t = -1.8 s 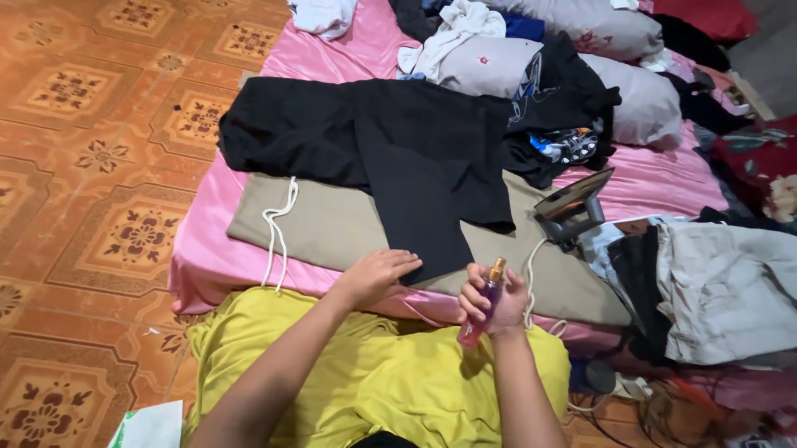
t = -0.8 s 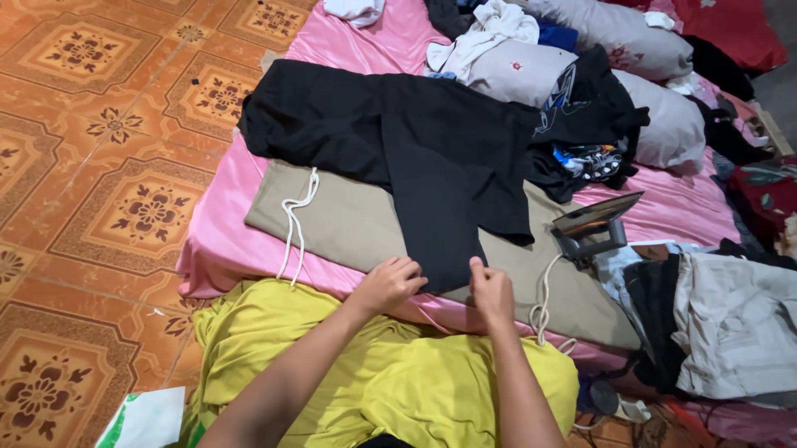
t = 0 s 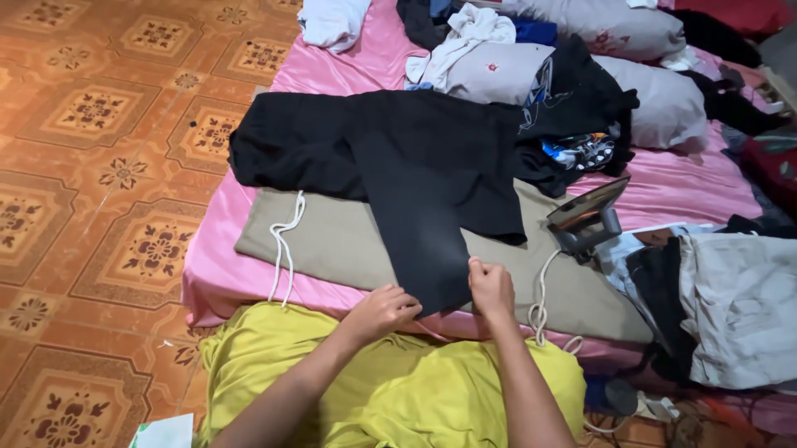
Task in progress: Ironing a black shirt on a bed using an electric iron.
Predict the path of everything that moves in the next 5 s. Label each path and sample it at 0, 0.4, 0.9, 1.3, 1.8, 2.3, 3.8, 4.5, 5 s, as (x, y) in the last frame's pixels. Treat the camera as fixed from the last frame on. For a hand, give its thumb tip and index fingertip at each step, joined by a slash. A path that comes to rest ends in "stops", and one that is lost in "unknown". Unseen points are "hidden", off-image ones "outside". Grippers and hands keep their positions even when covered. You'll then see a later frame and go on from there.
electric iron: (588, 217) (588, 217) (588, 217) (588, 217) (586, 216) (480, 203) (427, 271) (419, 286) (435, 293)
purple spray bottle: hidden hidden hidden (576, 284) (554, 278) stops
left hand: (407, 319)/(417, 309) (413, 327)/(423, 318) (413, 313)/(440, 294) (414, 345)/(443, 332) (414, 375)/(438, 363) (377, 219)/(347, 224) (354, 217)/(350, 224) stops
right hand: (472, 256)/(473, 283) (492, 250)/(494, 273) (487, 251)/(490, 266) (529, 265)/(549, 258) (589, 218)/(622, 221) (489, 192)/(509, 193) (414, 262)/(434, 253) (411, 305)/(427, 296) (435, 312)/(442, 300)

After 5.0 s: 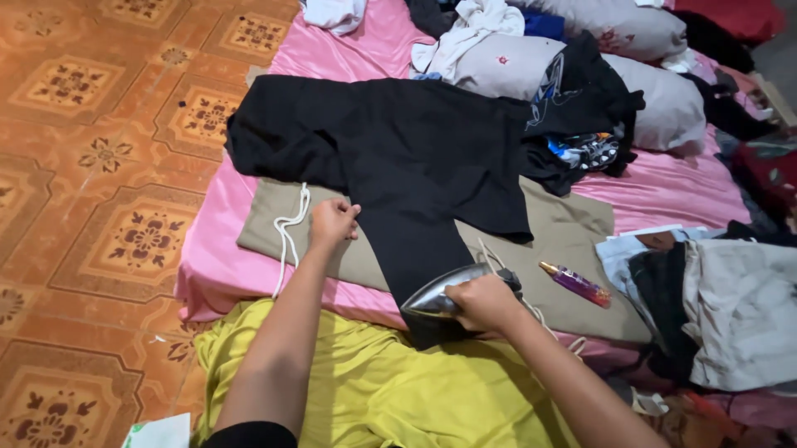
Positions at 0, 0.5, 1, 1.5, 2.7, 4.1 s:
black shirt: (392, 152) (393, 155) (395, 156) (393, 156) (409, 157) (365, 172)
electric iron: (455, 296) (423, 266) (409, 251) (431, 282) (648, 281) (366, 263)
left hand: (359, 207)/(355, 217) (358, 205)/(355, 217) (355, 204)/(351, 208) (360, 207)/(355, 216) (418, 229)/(420, 232) (414, 370)/(424, 373)
right hand: (450, 313)/(457, 301) (408, 255)/(427, 241) (393, 246)/(406, 234) (424, 302)/(426, 284) (662, 278)/(669, 296) (357, 268)/(375, 253)

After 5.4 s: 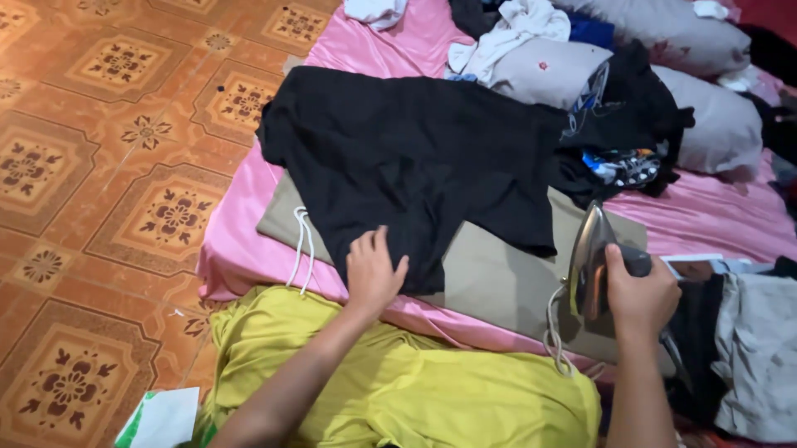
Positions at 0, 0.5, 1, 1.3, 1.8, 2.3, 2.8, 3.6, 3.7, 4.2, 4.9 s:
black shirt: (405, 162) (416, 165) (423, 162) (422, 167) (416, 166) (414, 167) (413, 169) (426, 164) (425, 166) (426, 165) (419, 167)
electric iron: (600, 264) (599, 270) (608, 272) (614, 274) (605, 269) (601, 269) (659, 265) (624, 236) (623, 233) (628, 235) (600, 237)
left hand: (405, 256)/(383, 225) (401, 249)/(396, 240) (429, 273)/(430, 268) (489, 329)/(502, 305) (417, 265)/(403, 259) (382, 331)/(350, 324) (375, 404)/(365, 378) (400, 313)/(380, 311) (399, 295)/(383, 292) (393, 329)/(386, 313) (422, 278)/(414, 239)
right hand: (612, 246)/(633, 260) (613, 253)/(628, 266) (623, 258)/(640, 271) (628, 259)/(646, 275) (620, 252)/(638, 265) (614, 255)/(631, 267) (690, 265)/(687, 271) (630, 242)/(653, 250) (628, 241)/(659, 249) (627, 244)/(660, 250) (604, 243)/(605, 250)

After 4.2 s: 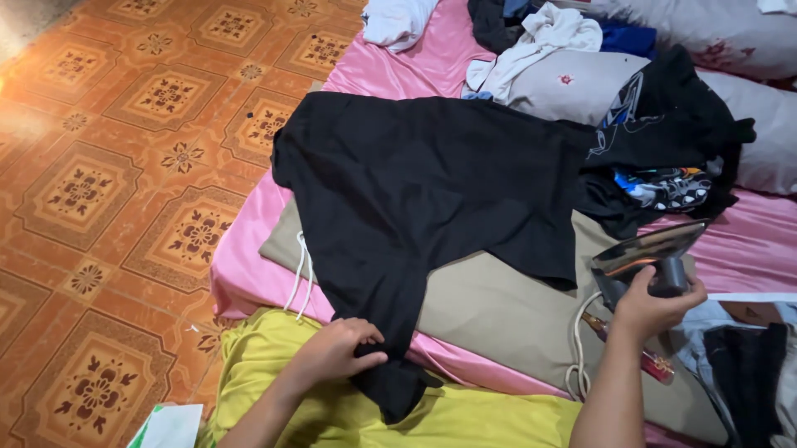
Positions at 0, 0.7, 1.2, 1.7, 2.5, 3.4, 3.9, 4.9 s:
black shirt: (421, 189) (415, 190) (415, 187) (414, 197) (421, 207) (401, 241) (412, 292) (401, 273)
electric iron: (648, 261) (619, 262) (624, 255) (626, 257) (628, 260) (631, 267) stops
left hand: (384, 359)/(378, 342) (418, 306)/(410, 264) (390, 305)/(392, 285) (354, 324)/(365, 308) (365, 328)/(388, 286) (318, 338)/(315, 334) outside (301, 368)/(292, 376)
right hand: (648, 270)/(686, 278) (623, 268)/(626, 276) (630, 261)/(646, 271) (632, 259)/(642, 266) (627, 264)/(666, 278) (515, 350)/(538, 290) (573, 409)/(547, 363) (371, 175)/(373, 169)

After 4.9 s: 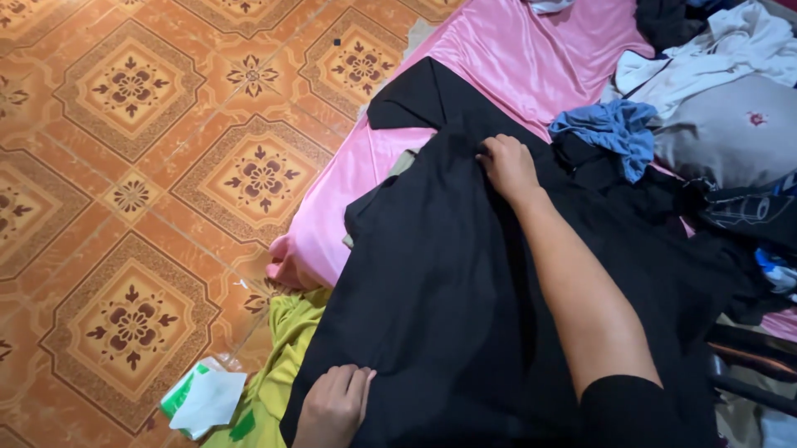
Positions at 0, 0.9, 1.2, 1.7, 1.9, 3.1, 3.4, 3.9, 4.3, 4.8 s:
black shirt: (498, 292) (495, 288) (490, 284) (493, 287) (494, 290) (538, 336) (537, 314) (543, 314) (543, 325) (540, 326)
left hand: (372, 373)/(361, 380) (379, 371)/(373, 370) (380, 362)/(367, 350) (372, 367)/(364, 365) (379, 367)/(365, 360) (370, 367)/(360, 359) (404, 202)/(363, 180) (413, 192)/(400, 198) (422, 207)/(428, 216) (430, 231)/(434, 225)
right hand: (479, 158)/(484, 151) (491, 135)/(499, 132) (487, 140)/(495, 134) (494, 132)/(499, 130) (493, 136)/(500, 133) (458, 312)/(464, 288) (462, 306)/(468, 283) (461, 294)/(462, 276) stops

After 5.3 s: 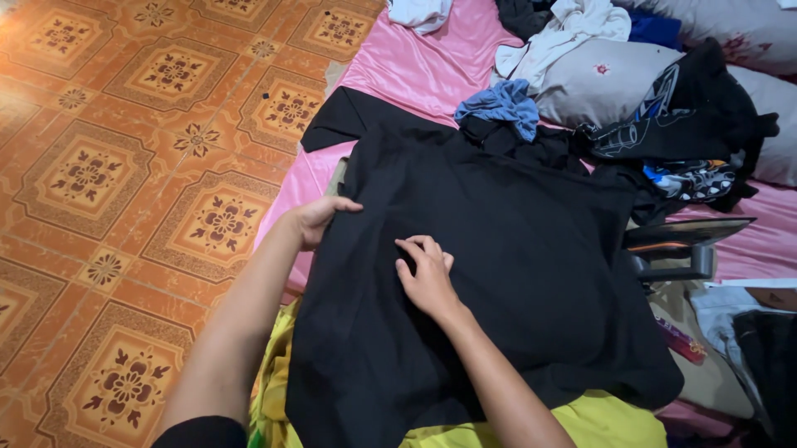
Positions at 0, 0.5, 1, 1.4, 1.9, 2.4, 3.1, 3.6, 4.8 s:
black shirt: (476, 274) (482, 270) (467, 260) (471, 253) stops
left hand: (358, 208)/(369, 224) (361, 212)/(374, 225) (355, 215)/(376, 222) (349, 219)/(367, 223) (350, 220)/(369, 225) (352, 226)/(363, 231) (380, 222)/(383, 212) (376, 221)/(377, 209) (361, 188)/(376, 198)
right hand: (399, 264)/(398, 245) (403, 253)/(400, 236) (405, 210)/(393, 198) (402, 205)/(388, 194) (409, 193)/(406, 189) (408, 178)/(401, 173) (409, 188)/(404, 182) (409, 180)/(407, 175) (423, 195)/(425, 173)

